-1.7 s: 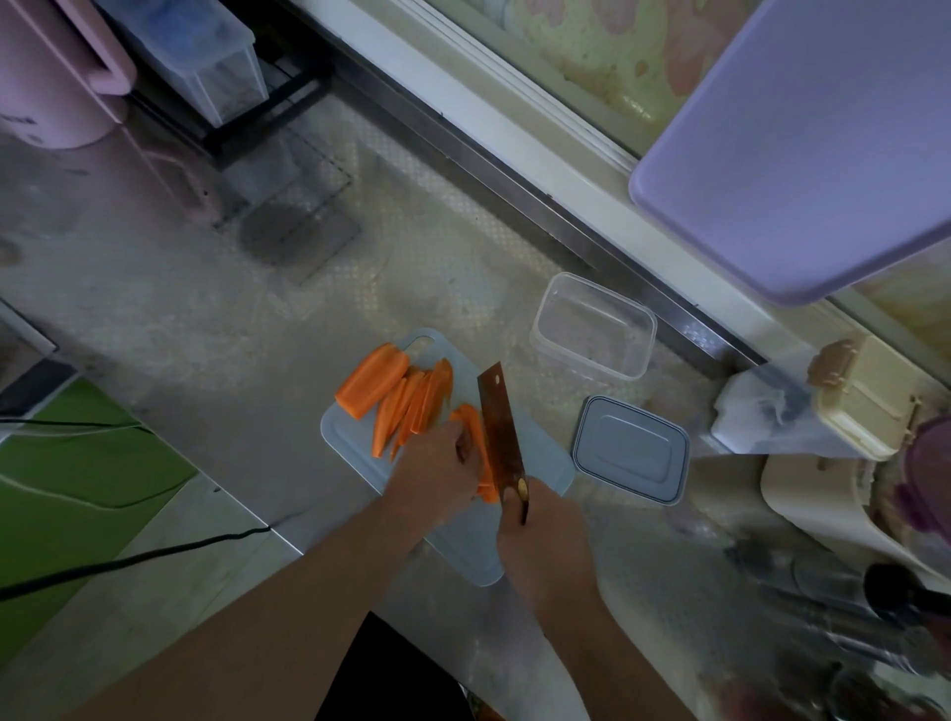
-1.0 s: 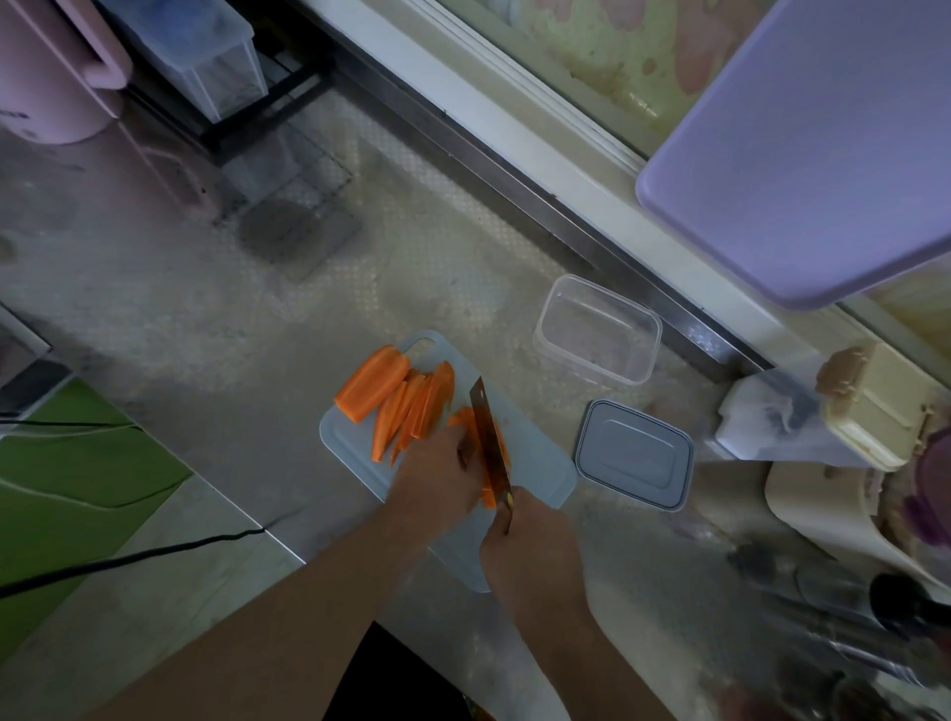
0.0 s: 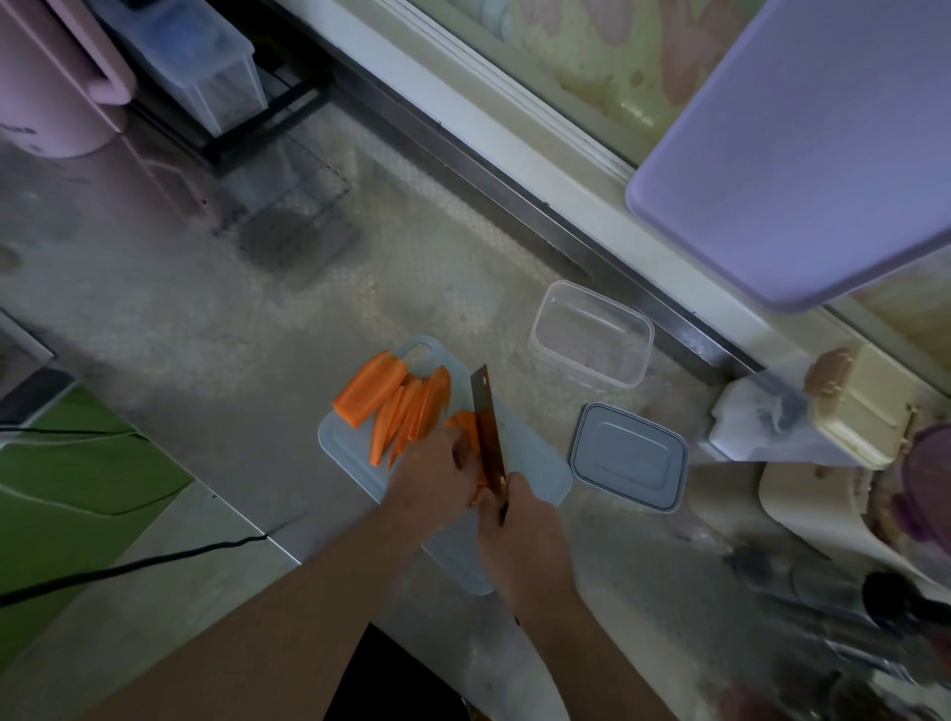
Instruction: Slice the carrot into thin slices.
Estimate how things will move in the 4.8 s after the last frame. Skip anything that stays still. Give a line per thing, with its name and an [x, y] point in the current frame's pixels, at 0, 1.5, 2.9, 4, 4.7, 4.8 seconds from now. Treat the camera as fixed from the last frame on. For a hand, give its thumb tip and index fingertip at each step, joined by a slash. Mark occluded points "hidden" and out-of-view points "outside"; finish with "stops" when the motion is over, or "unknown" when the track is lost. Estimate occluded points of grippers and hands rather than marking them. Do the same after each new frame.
right hand: [487, 486]/[488, 500] [504, 501]/[499, 522] [499, 502]/[484, 506] [504, 503]/[497, 522] [503, 515]/[491, 528] [503, 524]/[492, 533]

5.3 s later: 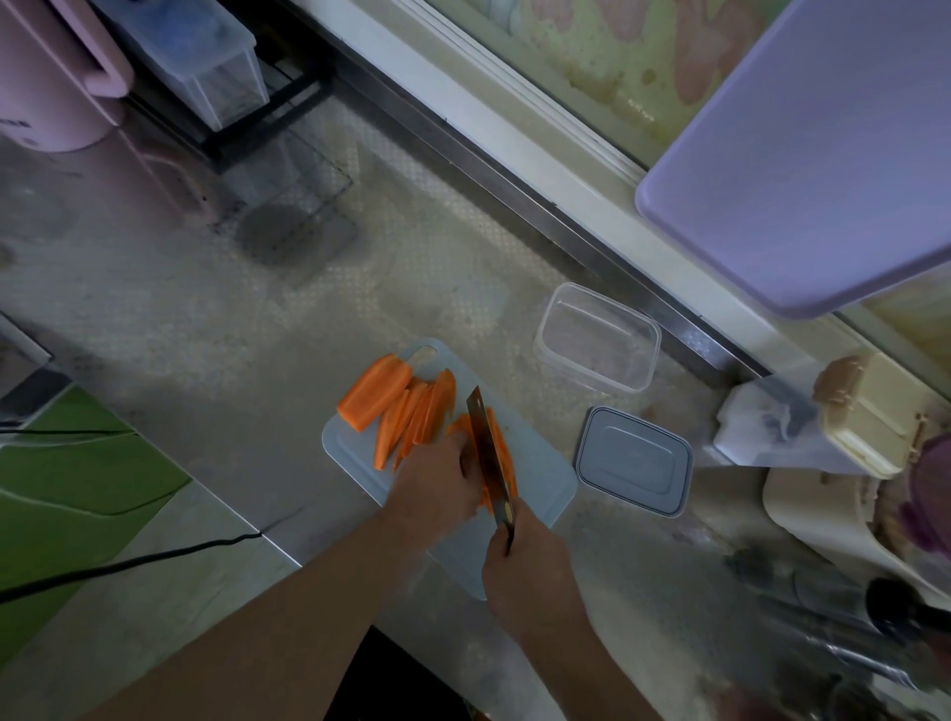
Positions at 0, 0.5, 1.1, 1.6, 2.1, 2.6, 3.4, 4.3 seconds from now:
right hand: [502, 522]/[486, 512] [502, 528]/[488, 507] [505, 514]/[489, 519] [505, 517]/[489, 516] [501, 533]/[486, 536] [506, 539]/[489, 549] [502, 522]/[489, 524] [502, 549]/[492, 554]

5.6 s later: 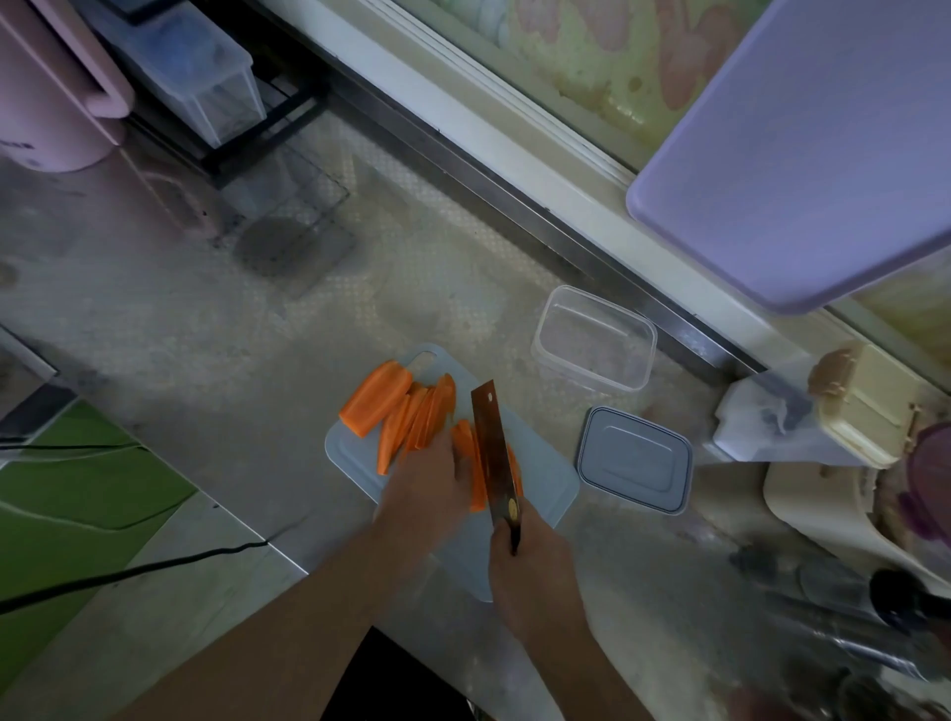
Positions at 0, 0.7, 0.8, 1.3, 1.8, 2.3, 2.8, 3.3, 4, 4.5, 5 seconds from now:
kitchen cleaver: [495, 452] [486, 457] [485, 452] [488, 444] [483, 457] [494, 458] [480, 460] [474, 444] [496, 462] [489, 462] [487, 458]
left hand: [464, 448]/[459, 467] [464, 452]/[456, 455] [464, 450]/[456, 451] [463, 447]/[456, 463] [460, 448]/[453, 456] [460, 452]/[454, 461] [458, 453]/[451, 462] [461, 452]/[454, 458] [462, 398]/[460, 400] [454, 430]/[454, 427] [464, 472]/[462, 455]
right hand: [503, 522]/[492, 531] [496, 523]/[487, 529] [494, 515]/[483, 526] [494, 505]/[482, 516] [490, 523]/[477, 530] [500, 526]/[488, 535] [488, 529]/[473, 518] [481, 507]/[466, 509] [498, 532]/[490, 551] [492, 528]/[484, 541] [487, 519]/[476, 527]

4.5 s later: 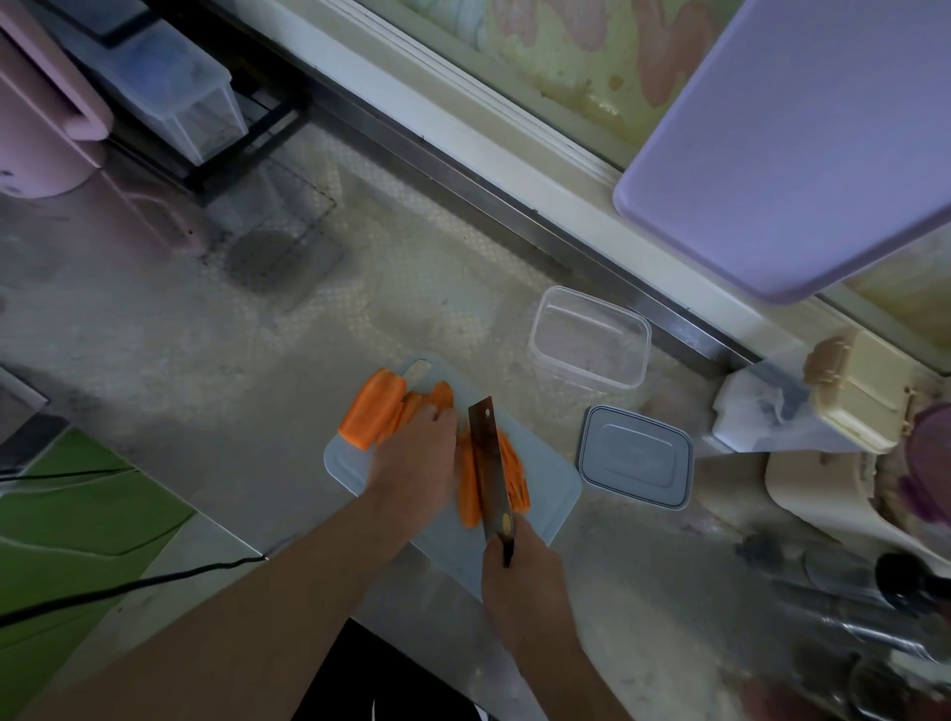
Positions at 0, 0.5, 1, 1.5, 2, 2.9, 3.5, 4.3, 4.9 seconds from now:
kitchen cleaver: [490, 468] [487, 464] [480, 474] [492, 476] [478, 477] [477, 477] [485, 453] [466, 468] [472, 464]
left hand: [453, 437]/[453, 435] [465, 479]/[463, 462] [462, 474]/[458, 465] [461, 480]/[458, 474] [458, 479]/[460, 471] [458, 478]/[457, 472] [453, 482]/[455, 477] [455, 479]/[455, 468] [457, 487]/[455, 474]
right hand: [497, 534]/[489, 549] [491, 526]/[480, 535] [485, 544]/[469, 510] [497, 552]/[486, 566] [485, 548]/[470, 552] [483, 550]/[471, 554] [480, 511]/[468, 523] [464, 545]/[452, 521] [475, 529]/[463, 537]

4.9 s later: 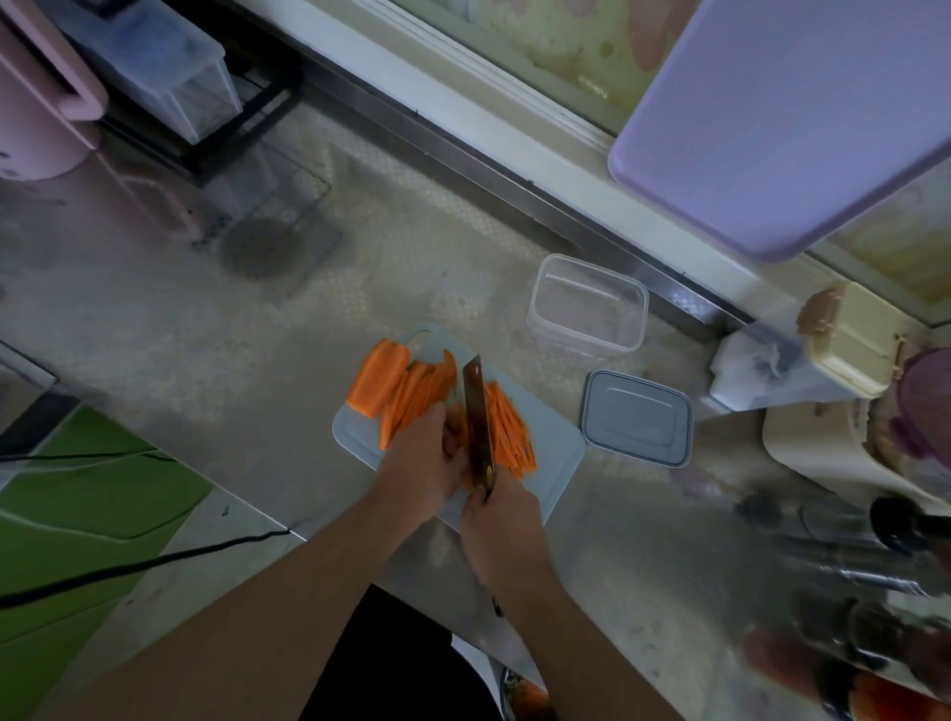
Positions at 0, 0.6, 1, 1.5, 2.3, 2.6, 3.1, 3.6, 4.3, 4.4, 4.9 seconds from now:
kitchen cleaver: [478, 425] [476, 418] [488, 433] [477, 436] [483, 433] [476, 436] [471, 447] [485, 427] [479, 449] [481, 448] [492, 449]
left hand: [464, 450]/[462, 438] [466, 445]/[462, 436] [464, 444]/[462, 438] [465, 441]/[457, 444] [459, 442]/[459, 442] [461, 441]/[459, 442] [461, 444]/[459, 443] [461, 443]/[455, 446] [452, 441]/[453, 463] [453, 441]/[452, 462] [464, 440]/[449, 450]
right hand: [484, 487]/[473, 495] [480, 474]/[474, 489] [489, 482]/[480, 494] [476, 490]/[466, 492] [483, 487]/[468, 477] [478, 487]/[466, 495] [474, 507]/[457, 509] [483, 479]/[473, 485] [483, 504]/[476, 516] [483, 504]/[478, 518] [492, 505]/[487, 521]

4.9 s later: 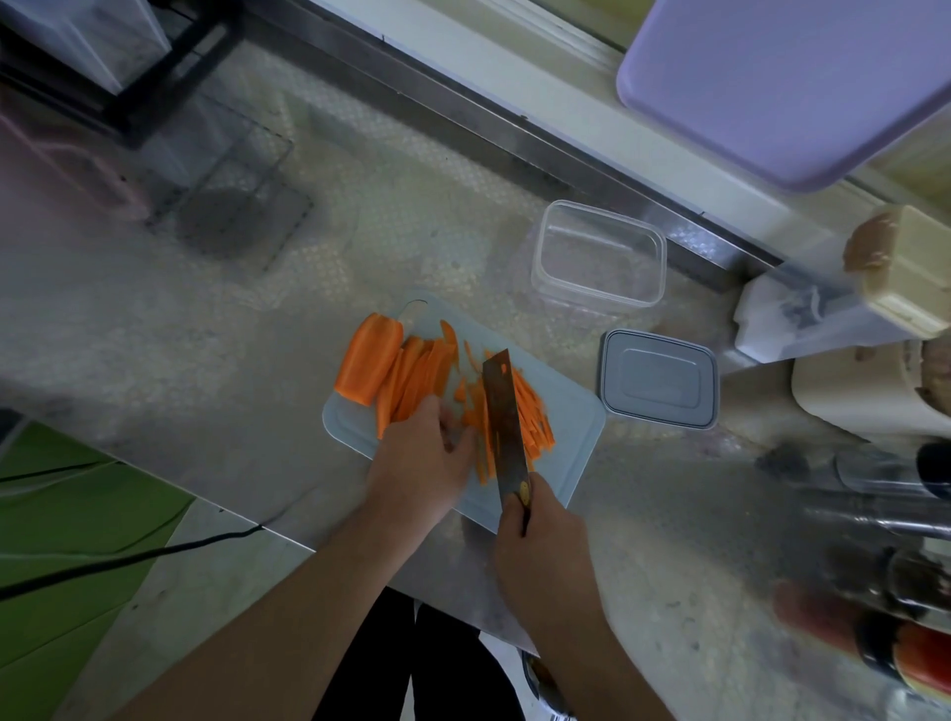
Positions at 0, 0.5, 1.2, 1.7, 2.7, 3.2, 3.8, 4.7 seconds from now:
kitchen cleaver: [507, 430] [493, 429] [494, 415] [489, 414] [487, 404] [480, 414] [495, 416] [495, 415]
left hand: [474, 421]/[457, 434] [470, 418]/[464, 421] [466, 418]/[461, 420] [465, 419]/[459, 425] [464, 419]/[457, 429] [462, 417]/[453, 431] [456, 377]/[453, 393] [469, 401]/[468, 410]
right hand: [512, 492]/[508, 510] [502, 491]/[500, 513] [499, 478]/[488, 480] [493, 474]/[483, 475] [494, 466]/[487, 481] [491, 476]/[478, 475] [505, 476]/[496, 483] [505, 476]/[494, 481]

